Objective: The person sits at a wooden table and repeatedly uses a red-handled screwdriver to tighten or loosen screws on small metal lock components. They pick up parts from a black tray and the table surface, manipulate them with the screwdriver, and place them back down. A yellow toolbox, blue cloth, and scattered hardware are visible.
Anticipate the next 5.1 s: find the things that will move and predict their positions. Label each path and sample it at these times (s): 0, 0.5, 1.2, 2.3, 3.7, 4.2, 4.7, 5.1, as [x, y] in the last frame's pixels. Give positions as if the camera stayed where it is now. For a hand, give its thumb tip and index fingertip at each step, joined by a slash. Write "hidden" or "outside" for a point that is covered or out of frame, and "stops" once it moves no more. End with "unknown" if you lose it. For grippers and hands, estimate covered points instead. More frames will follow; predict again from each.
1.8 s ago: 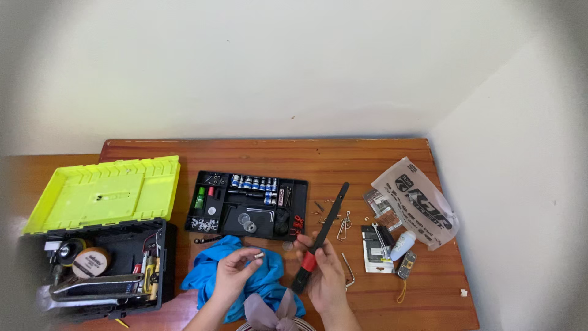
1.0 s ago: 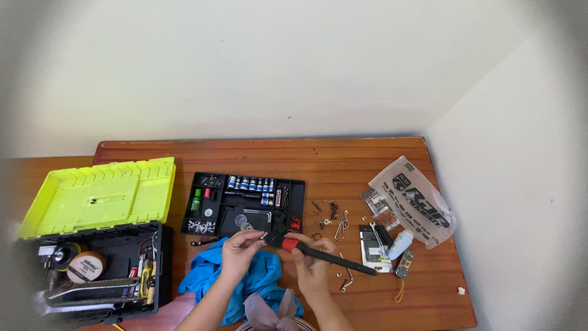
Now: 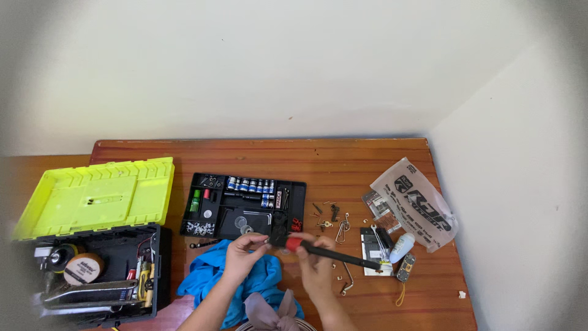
black brush with red collar: [325, 253] [314, 261] [313, 263] [303, 271] [306, 274] [291, 275] [309, 265] [335, 266]
small silver nut: [267, 241] [262, 248] [260, 244] [255, 240] [255, 251] [255, 243] [245, 229] [201, 202]
left hand: [267, 247]/[266, 238] [265, 254]/[263, 245] [262, 251]/[258, 245] [248, 242]/[256, 236] [246, 248]/[254, 248] [250, 244]/[256, 240] [241, 235]/[242, 226] [202, 202]/[200, 197]
right hand: [300, 248]/[313, 245] [292, 256]/[305, 253] [293, 256]/[305, 254] [279, 262]/[292, 261] [281, 263]/[293, 264] [273, 267]/[286, 266] [290, 256]/[300, 256] [316, 255]/[325, 256]

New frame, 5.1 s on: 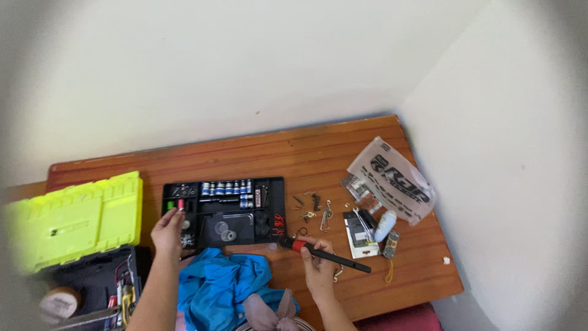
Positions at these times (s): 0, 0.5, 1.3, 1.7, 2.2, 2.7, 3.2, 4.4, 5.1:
black brush with red collar: [324, 256] [362, 263] [376, 275] [379, 282] [385, 290] [351, 257] [292, 282] [276, 293] [271, 297]
small silver nut: [178, 211] [180, 195] hidden hidden hidden hidden hidden hidden hidden
long dark bolt: [316, 202] [316, 202] [316, 202] [316, 202] [308, 186] [285, 234] [232, 277] [236, 265] [233, 269]
left hand: [179, 210]/[177, 206] [180, 195]/[178, 190] [280, 205]/[281, 195] [273, 199]/[281, 186] [287, 203]/[290, 196] [270, 242]/[272, 233] [243, 272]/[247, 259] [239, 265]/[246, 254] [239, 267]/[244, 256]
right hand: [304, 248]/[314, 248] [348, 253]/[354, 254] [368, 280]/[370, 267] [364, 295]/[374, 283] [369, 301]/[381, 288] [346, 266]/[338, 260] [254, 281]/[266, 274] [246, 276]/[254, 270] [246, 277]/[252, 273]

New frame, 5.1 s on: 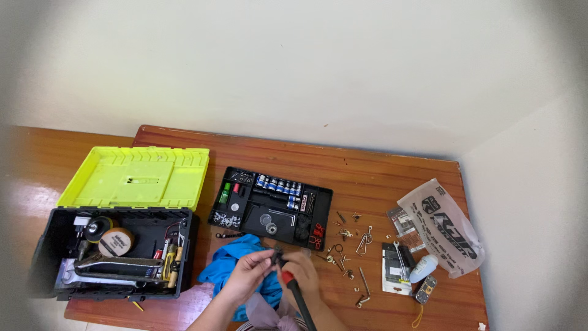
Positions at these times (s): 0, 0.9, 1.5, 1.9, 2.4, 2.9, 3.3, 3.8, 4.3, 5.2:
black brush with red collar: [297, 294] [329, 275] [314, 265] [315, 270] [303, 291] [301, 288] [319, 277] [305, 296] [314, 290] [314, 289]
long dark bolt: [275, 255] [271, 259] [262, 252] [260, 251] [262, 250] [265, 252] [269, 260] [264, 265] [269, 261] [270, 258]
left hand: [267, 260]/[274, 253] [270, 267]/[269, 238] [266, 257]/[264, 246] [266, 256]/[258, 251] [262, 254]/[256, 254] [258, 249]/[258, 258] [264, 256]/[257, 267] [263, 255]/[259, 264] [265, 257]/[255, 265] [267, 262]/[255, 266]
right hand: [277, 269]/[285, 266] [282, 266]/[293, 259] [279, 257]/[289, 252] [280, 259]/[292, 256] [277, 264]/[288, 260] [275, 263]/[283, 258] [283, 255]/[293, 253] [273, 268]/[283, 264] [281, 263]/[291, 260] [281, 264]/[290, 259]

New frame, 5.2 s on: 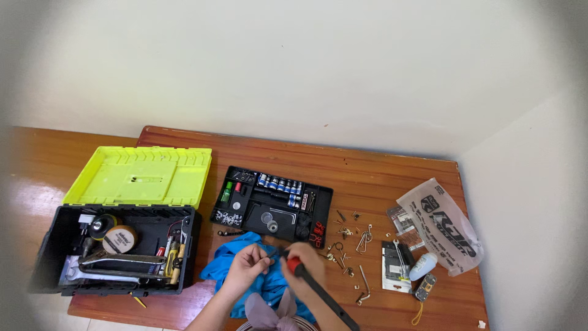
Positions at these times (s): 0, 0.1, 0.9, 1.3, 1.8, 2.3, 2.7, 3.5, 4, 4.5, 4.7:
black brush with red collar: [315, 287] [312, 291] [315, 273] [315, 267] [303, 288] [344, 261] [371, 276] [369, 276] [364, 288] stops
long dark bolt: [272, 255] [272, 256] [265, 252] [264, 246] [268, 249] [269, 251] [265, 240] [290, 225] [294, 218] [294, 214] [293, 204]
left hand: [269, 261]/[256, 264] [269, 262]/[256, 264] [270, 257]/[258, 257] [265, 255]/[255, 256] [266, 259]/[257, 257] [270, 257]/[259, 255] [270, 244]/[265, 239] [292, 234]/[291, 220] [297, 225]/[295, 213] [295, 222]/[294, 209] [296, 210]/[293, 199]
right hand: [282, 262]/[292, 257] [278, 267]/[288, 261] [286, 249]/[295, 243] [288, 248]/[297, 239] [273, 266]/[280, 255] [313, 242]/[322, 236] [339, 258]/[347, 255] [353, 294]/[366, 285] [358, 302]/[370, 292] stops

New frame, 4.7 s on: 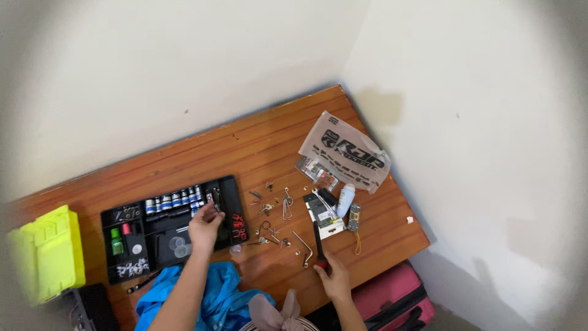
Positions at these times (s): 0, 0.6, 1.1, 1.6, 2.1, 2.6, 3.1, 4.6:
black brush with red collar: [319, 248] [318, 240] [329, 233] [322, 237] [312, 244] [274, 263] [261, 250] [271, 271]
long dark bolt: [216, 208] [208, 196] hidden hidden hidden hidden hidden hidden
thin brown screw: [254, 202] [254, 202] [254, 202] [245, 222] [235, 244] [199, 294] [198, 283] [211, 271]
left hand: [222, 213]/[213, 203] [210, 204]/[206, 193] [239, 203]/[237, 194] [254, 219]/[256, 210] [240, 243]/[233, 243] [220, 283]/[209, 281] [206, 280]/[199, 277] [216, 268]/[214, 265]
right hand: [316, 266]/[326, 251] [308, 262]/[319, 246] [316, 257]/[327, 241] [311, 259]/[322, 243] [284, 257]/[296, 244] [238, 279]/[248, 263] [227, 269]/[235, 254] [234, 279]/[243, 268]

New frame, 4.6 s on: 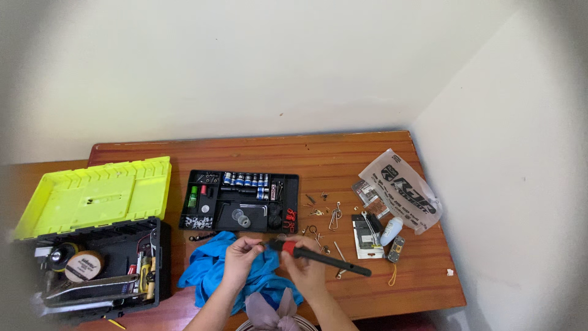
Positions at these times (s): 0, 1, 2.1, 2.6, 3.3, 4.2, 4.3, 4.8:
black brush with red collar: [318, 257] [318, 260] [344, 252] [362, 254] [372, 257] [389, 277] [388, 278] [351, 262]
thin brown screw: [263, 244] [268, 247] [276, 236] [267, 188] hidden hidden hidden hidden
short gray metal bit: [311, 199] [311, 199] [311, 199] [311, 199] [311, 199] [309, 217] [309, 220] [308, 233]
left hand: [262, 247]/[261, 244] [258, 243]/[266, 246] [271, 237]/[275, 237] [263, 193]/[264, 188] [270, 182]/[272, 178] [298, 204]/[301, 200] [298, 205]/[300, 203] [303, 239]/[308, 233]
right hand: [284, 255]/[295, 246] [288, 252]/[298, 245] [315, 251]/[326, 242] [332, 249]/[345, 242] [343, 249]/[355, 243] [359, 264]/[373, 259] [357, 265]/[373, 261] [320, 259]/[331, 250]

